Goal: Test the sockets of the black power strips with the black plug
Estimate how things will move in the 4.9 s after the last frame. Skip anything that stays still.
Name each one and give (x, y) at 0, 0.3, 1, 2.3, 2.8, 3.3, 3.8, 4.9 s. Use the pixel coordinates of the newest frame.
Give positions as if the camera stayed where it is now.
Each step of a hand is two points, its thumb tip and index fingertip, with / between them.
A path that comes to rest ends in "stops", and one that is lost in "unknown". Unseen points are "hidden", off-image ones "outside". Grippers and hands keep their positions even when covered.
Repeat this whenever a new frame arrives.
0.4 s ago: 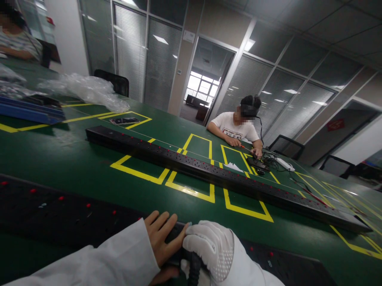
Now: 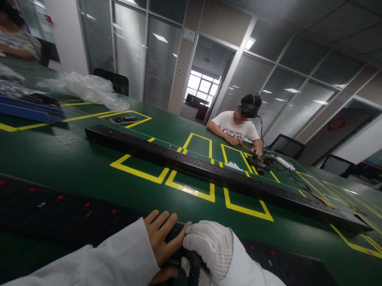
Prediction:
black plug with cable: (193, 258) (193, 258) (193, 258) (193, 258) (193, 258) (193, 258) (193, 259) (205, 234)
left hand: (163, 261)/(190, 226) (173, 269)/(191, 225) (174, 269)/(190, 225) (177, 270)/(191, 225) (173, 268)/(190, 225) (173, 267)/(190, 225) (175, 270)/(191, 225) (173, 267)/(190, 225)
right hand: (186, 269)/(182, 245) (186, 269)/(182, 242) (191, 267)/(185, 238) (187, 264)/(184, 239) (190, 263)/(184, 239) (188, 264)/(184, 238) (188, 265)/(183, 239) (200, 237)/(196, 216)

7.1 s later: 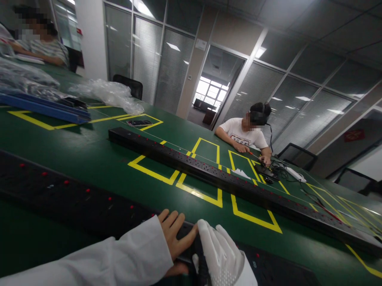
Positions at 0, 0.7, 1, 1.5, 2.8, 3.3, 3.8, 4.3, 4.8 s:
black plug with cable: (199, 251) (200, 256) (199, 261) (199, 253) stops
left hand: (184, 263)/(195, 226) (186, 262)/(197, 225) (186, 263)/(198, 223) (171, 265)/(196, 231) (175, 264)/(198, 229) (171, 261)/(195, 230) (186, 272)/(198, 230) stops
right hand: (204, 250)/(200, 223) (203, 260)/(193, 229) (196, 264)/(194, 238) (192, 253)/(195, 233) (194, 257)/(194, 236) (192, 258)/(193, 237) (190, 257)/(194, 228) (187, 258)/(193, 227) (191, 258)/(193, 235)

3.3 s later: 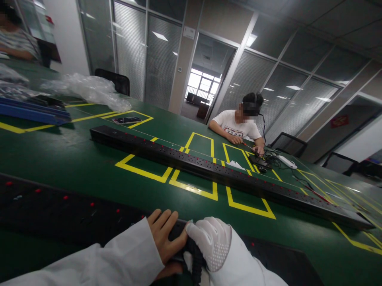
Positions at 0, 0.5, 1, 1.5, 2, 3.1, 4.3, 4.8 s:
left hand: (167, 258)/(190, 225) (182, 267)/(192, 225) (183, 268)/(192, 225) (182, 269)/(191, 227) (184, 267)/(192, 225) (168, 260)/(190, 228) (180, 262)/(189, 227) (176, 262)/(189, 228)
right hand: (186, 255)/(187, 233) (183, 254)/(188, 224) (181, 256)/(187, 223) (185, 255)/(187, 232) (186, 255)/(188, 232) (181, 252)/(188, 222) (187, 255)/(187, 234) (187, 256)/(187, 234)

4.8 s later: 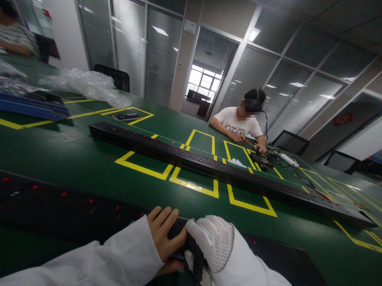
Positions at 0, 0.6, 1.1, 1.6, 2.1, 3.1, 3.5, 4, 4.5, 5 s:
left hand: (177, 259)/(189, 226) (178, 258)/(189, 226) (185, 266)/(189, 227) (184, 267)/(190, 226) stops
right hand: (188, 255)/(188, 233) (187, 255)/(187, 233) (187, 255)/(188, 233) (188, 253)/(188, 233) (187, 254)/(187, 234) (190, 252)/(187, 228) (189, 257)/(187, 231) (190, 256)/(187, 231) (189, 257)/(186, 231) (186, 255)/(186, 220)

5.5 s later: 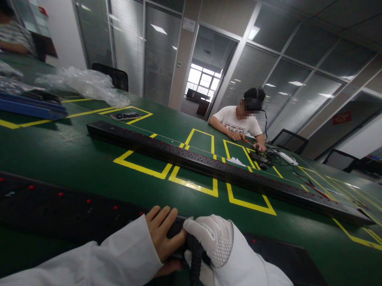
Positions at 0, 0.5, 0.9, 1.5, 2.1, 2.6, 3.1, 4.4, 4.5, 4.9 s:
right hand: (185, 254)/(184, 219) (185, 253)/(185, 219) (185, 254)/(185, 219) (185, 255)/(185, 219) (187, 255)/(185, 227) (188, 256)/(184, 230) (187, 255)/(184, 231) (190, 253)/(186, 227) (190, 253)/(186, 228) (189, 258)/(185, 232)

